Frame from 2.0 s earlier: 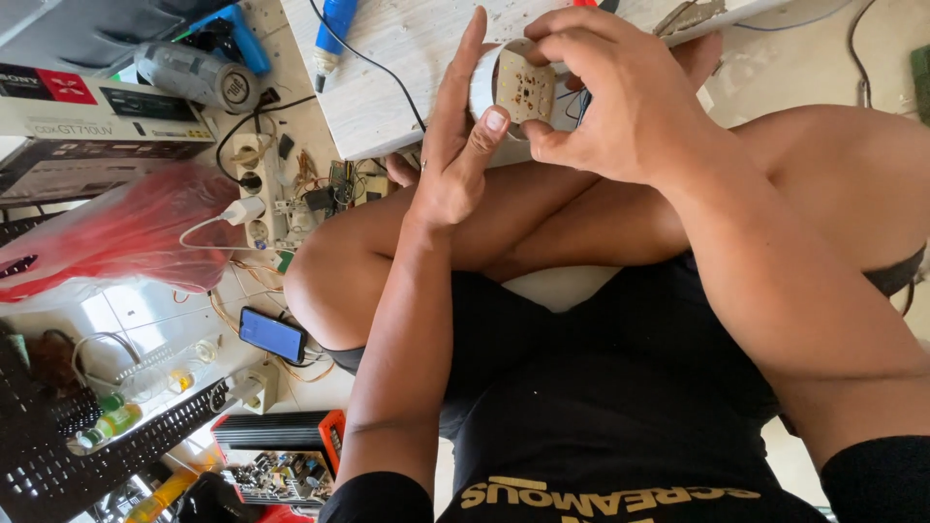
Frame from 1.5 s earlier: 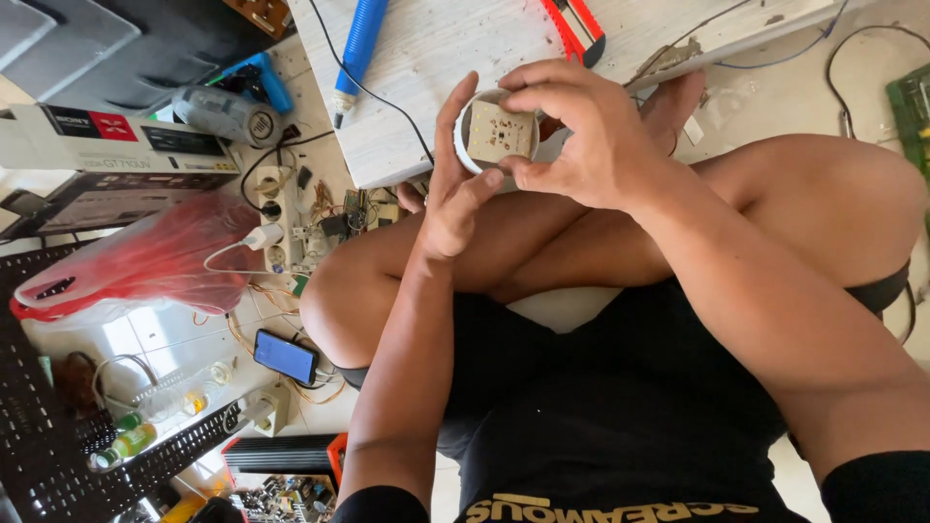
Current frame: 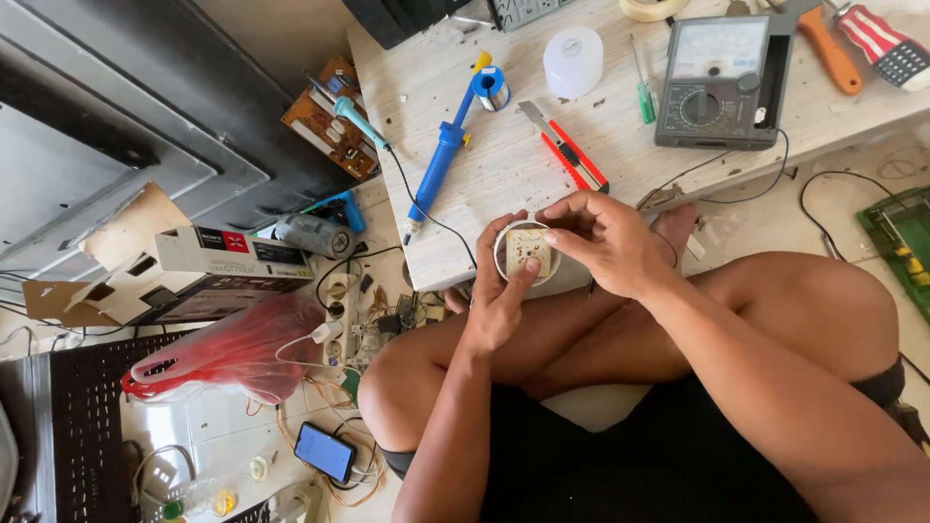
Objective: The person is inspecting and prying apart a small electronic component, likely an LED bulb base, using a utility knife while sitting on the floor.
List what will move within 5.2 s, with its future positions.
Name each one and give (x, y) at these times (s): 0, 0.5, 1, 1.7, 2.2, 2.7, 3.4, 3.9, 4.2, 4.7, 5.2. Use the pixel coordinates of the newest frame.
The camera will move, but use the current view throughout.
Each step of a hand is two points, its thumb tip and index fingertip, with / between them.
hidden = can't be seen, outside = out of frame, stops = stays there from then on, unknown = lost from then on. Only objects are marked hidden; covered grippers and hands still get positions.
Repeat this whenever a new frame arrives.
white LED bulb base with circuit board: (526, 253) (528, 262) (513, 246) (519, 254) (521, 260) (522, 263) (521, 263) (523, 268) (515, 266) (517, 259) (504, 255)
left hand: (531, 262)/(508, 214) (500, 254)/(506, 227) (492, 259)/(485, 226) (469, 251)/(472, 217) (480, 244)/(490, 227) (480, 242)/(493, 234) (485, 238)/(489, 235) (485, 233)/(500, 238) (471, 232)/(495, 234) (478, 238)/(491, 236) (468, 238)/(480, 231)
right hand: (547, 239)/(546, 213) (539, 246)/(536, 228) (516, 269)/(524, 220) (527, 273)/(521, 225) (527, 278)/(518, 239) (526, 278)/(517, 234) (521, 276)/(521, 237) (526, 281)/(515, 241) (521, 282)/(511, 239) (512, 276)/(521, 236) (507, 280)/(515, 238)

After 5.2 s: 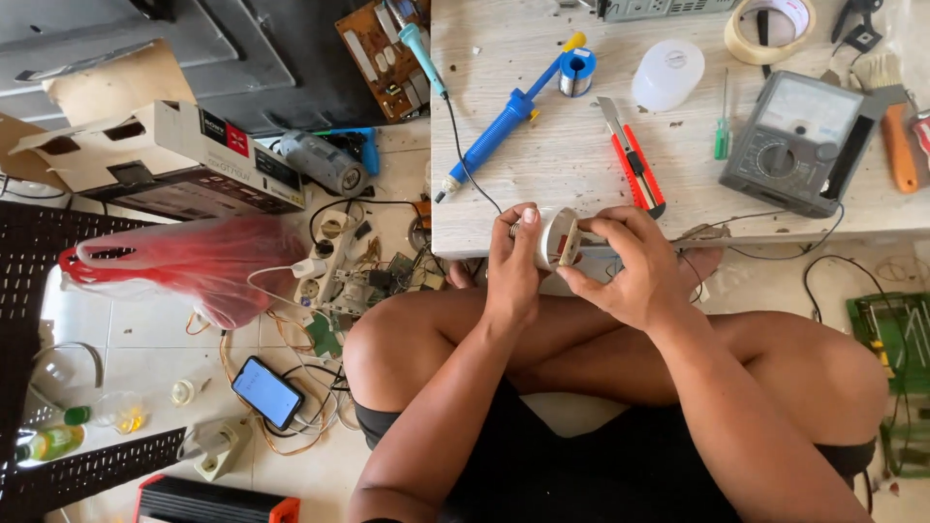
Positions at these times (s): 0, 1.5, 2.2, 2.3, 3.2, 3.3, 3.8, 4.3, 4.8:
white LED bulb base with circuit board: (557, 238) (569, 244) (569, 235) (569, 236) (579, 237) (577, 238) (568, 238) (571, 236) (564, 231)
left hand: (523, 211)/(527, 206) (529, 223)/(547, 204) (550, 238)/(551, 201) (548, 233)/(552, 205) (562, 233)/(563, 213) (563, 233)/(564, 214) (545, 228)/(551, 201) (553, 224)/(558, 194) (549, 223)/(545, 194)
right hand: (560, 264)/(582, 224) (560, 257)/(593, 233) (565, 254)/(598, 224) (559, 254)/(598, 225) (569, 253)/(604, 226) (567, 250)/(603, 226) (582, 245)/(589, 223) (587, 242)/(602, 228) (594, 239)/(612, 233)

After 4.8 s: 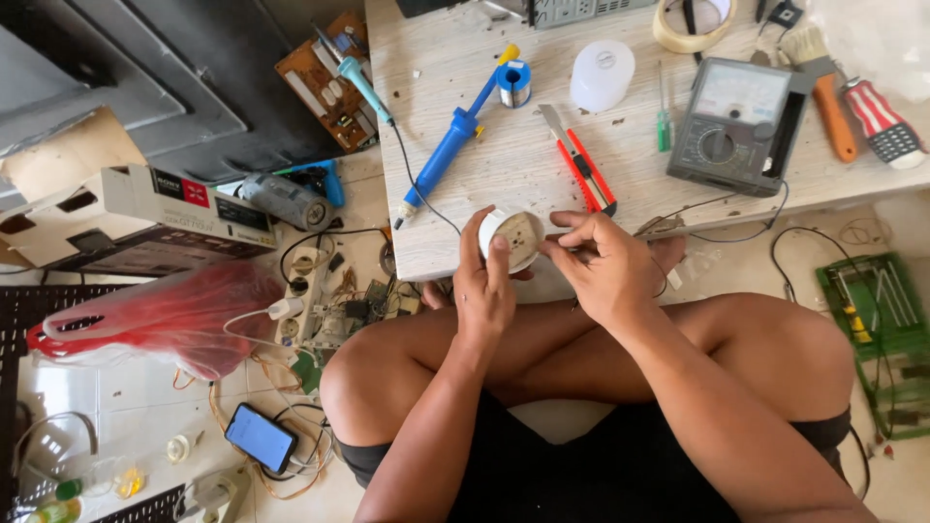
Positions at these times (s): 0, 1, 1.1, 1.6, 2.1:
white LED bulb base with circuit board: (511, 240) (510, 245) (513, 248) (528, 248) (523, 248)
left hand: (493, 234)/(490, 205) (480, 235)/(489, 211) (486, 240)/(492, 210) (515, 285)/(498, 212) (516, 278)/(500, 215)
right hand: (543, 243)/(560, 235) (534, 257)/(540, 228) (537, 256)/(545, 228) (555, 253)/(546, 226) (550, 257)/(539, 232)

